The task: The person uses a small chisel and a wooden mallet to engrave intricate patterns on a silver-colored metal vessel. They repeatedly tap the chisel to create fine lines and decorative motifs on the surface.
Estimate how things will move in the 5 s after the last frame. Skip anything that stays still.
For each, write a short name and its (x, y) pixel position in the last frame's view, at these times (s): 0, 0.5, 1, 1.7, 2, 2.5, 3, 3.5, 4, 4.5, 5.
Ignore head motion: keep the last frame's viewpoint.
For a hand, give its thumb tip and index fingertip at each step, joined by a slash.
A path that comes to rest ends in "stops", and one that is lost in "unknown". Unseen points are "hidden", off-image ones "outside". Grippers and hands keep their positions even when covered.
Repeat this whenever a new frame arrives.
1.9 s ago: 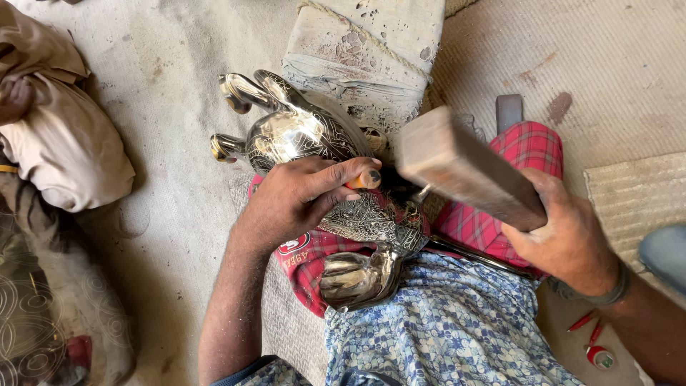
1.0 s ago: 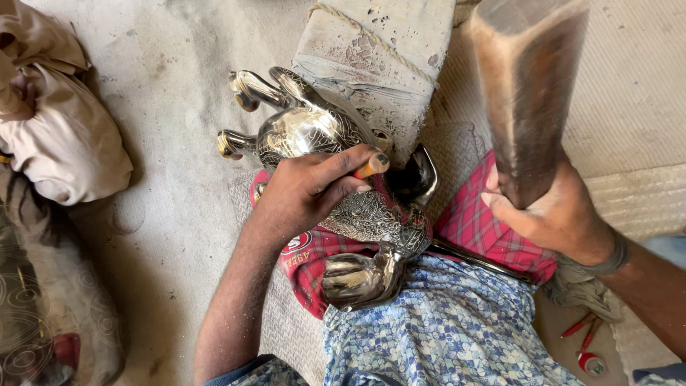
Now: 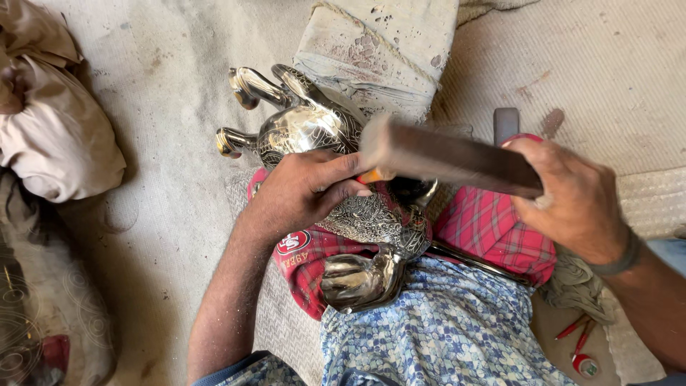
wooden mallet bar: (461, 163) (557, 182) (527, 247) (538, 211) (615, 195) (598, 174) (547, 157) (511, 184) (541, 147) (488, 139) (491, 158)
small orange-handled chisel: (364, 177) (242, 127) (210, 107) (200, 108) (218, 123) (215, 145) (214, 148) (267, 198) (367, 176) (374, 171) (374, 176)
engraved silver metal animal figure: (341, 184) (341, 184) (338, 189) (337, 183) (365, 178) (354, 185) (357, 185) (372, 182) stops
left hand: (365, 196)/(378, 156) (268, 136)/(253, 105) (215, 114)/(214, 93) (206, 118)/(205, 95) (220, 127)/(218, 107) (219, 151)/(217, 135) (220, 156)/(218, 138) (279, 211)/(247, 188) (382, 193)/(374, 155) (384, 189)/(382, 150) (382, 189)/(385, 149)
right hand: (506, 189)/(509, 152) (539, 247)/(560, 212) (519, 296)/(539, 254) (518, 276)/(527, 238) (571, 226)/(584, 206) (560, 203)/(571, 180) (528, 217)/(545, 190) (525, 227)/(546, 193) (515, 207)/(534, 191) (540, 159)/(551, 113) (548, 173)/(546, 127)

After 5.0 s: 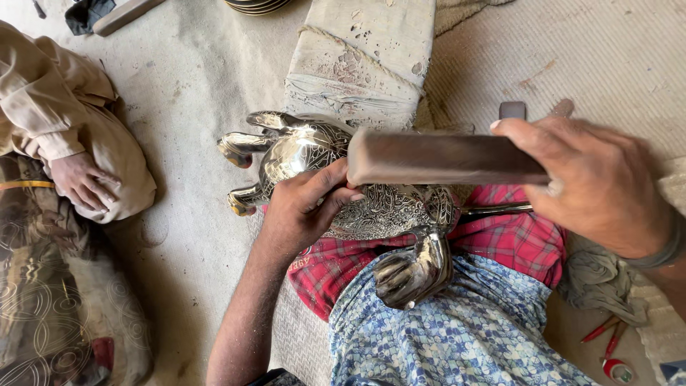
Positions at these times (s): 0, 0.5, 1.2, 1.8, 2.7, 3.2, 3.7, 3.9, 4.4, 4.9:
wooden mallet bar: (461, 160) (458, 162) (467, 164) (467, 180) (519, 175) (310, 115) (382, 130) (391, 127) (316, 126) (391, 127)
small orange-handled chisel: (347, 186) (348, 184) (355, 180) (357, 179) (302, 184) (304, 177) hidden hidden hidden hidden
left hand: (357, 197)/(355, 159) (354, 199)/(355, 158) (354, 199)/(361, 159) (358, 199)/(370, 155) (328, 187)/(286, 174) (325, 181)/(282, 167) (323, 180)/(277, 167) (322, 181)/(278, 162) (324, 178)/(297, 168) (323, 179)/(303, 168)
right hand: (522, 170)/(505, 126) (528, 181)/(509, 132) (516, 191)/(511, 131) (517, 199)/(506, 150) (493, 250)/(511, 217) (425, 166)/(387, 81) (437, 127)/(358, 79) (433, 112)/(363, 78) (422, 130)/(348, 69) (432, 129)/(367, 82)

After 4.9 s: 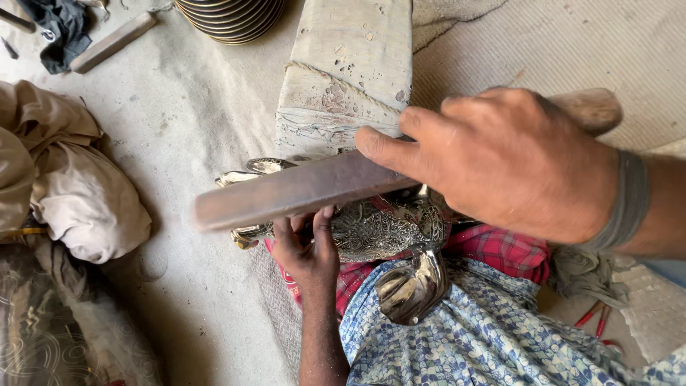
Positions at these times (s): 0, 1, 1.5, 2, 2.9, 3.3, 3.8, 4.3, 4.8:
wooden mallet bar: (386, 168) (343, 176) (366, 185) (409, 183) (406, 176) (387, 214) (349, 249) (369, 246) (315, 280)
small orange-handled chisel: hidden hidden hidden hidden (292, 240) (302, 255) hidden hidden hidden
left hand: (321, 208)/(301, 200) (324, 213)/(307, 210) (327, 214)/(308, 200) (333, 215)/(319, 206) (321, 231)/(282, 228) (323, 235)/(290, 248) (332, 228)/(303, 222) (337, 233)/(310, 219) (337, 234)/(314, 215)
right hand: (424, 166)/(360, 130) (451, 181)/(384, 128) (456, 172)/(405, 134) (464, 181)/(414, 134) (477, 211)/(440, 141) (468, 209)/(408, 168) (377, 227)/(330, 209) (362, 233)/(325, 214) (340, 244)/(278, 236)

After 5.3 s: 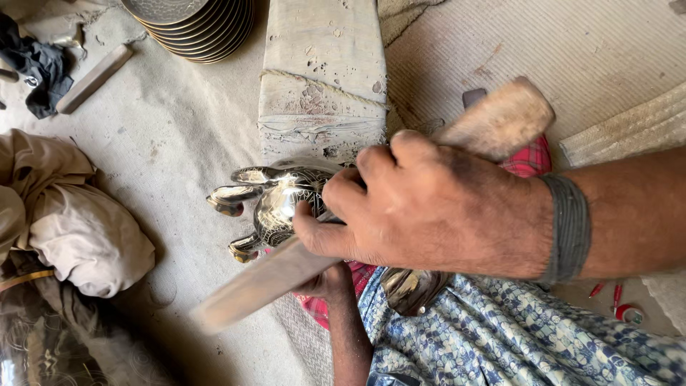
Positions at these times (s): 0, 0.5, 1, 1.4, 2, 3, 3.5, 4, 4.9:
wooden mallet bar: (364, 214) (372, 211) (364, 221) (399, 194) (396, 196) (294, 242) (342, 204) (386, 172) (361, 219)
left hand: (323, 239)/(304, 221) (315, 249)/(301, 225) (318, 256)/(314, 224) (324, 241)/(316, 227) (331, 236)/(316, 228) (340, 233)/(328, 228) (338, 226)/(330, 223) (329, 225)/(310, 227) (330, 240)/(320, 227)
right hand: (356, 218)/(310, 207) (384, 196)/(338, 182) (394, 187)/(341, 177) (413, 176)/(360, 173) (421, 173)/(365, 167) (413, 174)/(354, 150) (439, 189)/(385, 146) (483, 179)/(434, 129) (387, 182)/(309, 186)

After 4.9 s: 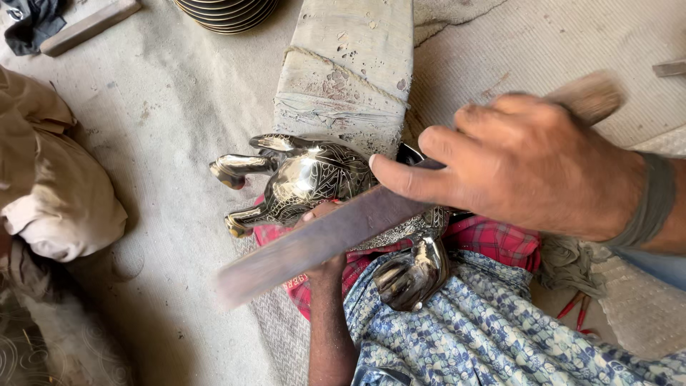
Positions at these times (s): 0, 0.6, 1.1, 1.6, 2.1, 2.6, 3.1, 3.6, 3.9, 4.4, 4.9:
wooden mallet bar: (402, 199) (423, 190) (433, 223) (430, 164) (419, 144) (425, 148) (415, 157) (487, 53) (400, 83) (412, 117) (412, 150)
left hand: (332, 229)/(325, 215) (343, 223)/(332, 214) (337, 221)/(321, 216) (369, 191)/(356, 160) (368, 189)/(362, 176) (374, 191)/(365, 169) (373, 188)/(363, 162) (364, 192)/(349, 159) (365, 191)/(353, 161) (365, 191)/(354, 162) (366, 194)/(357, 171)
right hand: (431, 170)/(361, 155) (452, 179)/(396, 160) (492, 204)/(453, 177) (463, 212)/(461, 157) (483, 176)/(472, 124) (481, 167)/(471, 118) (480, 178)/(468, 125) (472, 163)/(484, 113) (471, 162)/(467, 97) (481, 164)/(476, 113) (479, 167)/(468, 130)

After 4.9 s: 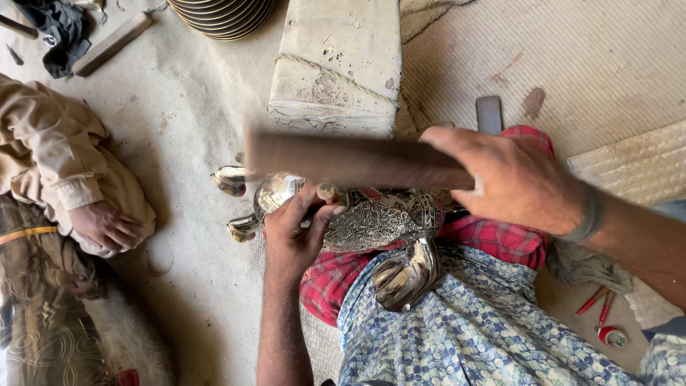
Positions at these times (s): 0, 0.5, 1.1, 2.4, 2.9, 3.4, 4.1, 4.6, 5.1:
wooden mallet bar: (375, 163) (381, 162) (390, 177) (390, 103) (394, 148) (400, 115) (400, 130) (450, 68) (393, 116)
small orange-handled chisel: (325, 195) (329, 200) (333, 206) (341, 178) (342, 183) (343, 176) stops
left hand: (337, 209)/(324, 188) (339, 214)/(331, 191) (343, 220)/(337, 198) (350, 193)/(333, 170) (352, 194)/(338, 173) (351, 195)/(336, 167) (349, 194)/(335, 160) stops
right hand: (449, 174)/(427, 140) (445, 183)/(428, 141) (453, 198)/(436, 147) (461, 162)/(441, 107) (470, 167)/(449, 119) (468, 161)/(440, 116) (461, 163)/(452, 116) (451, 168)/(453, 118) (452, 162)/(437, 117)

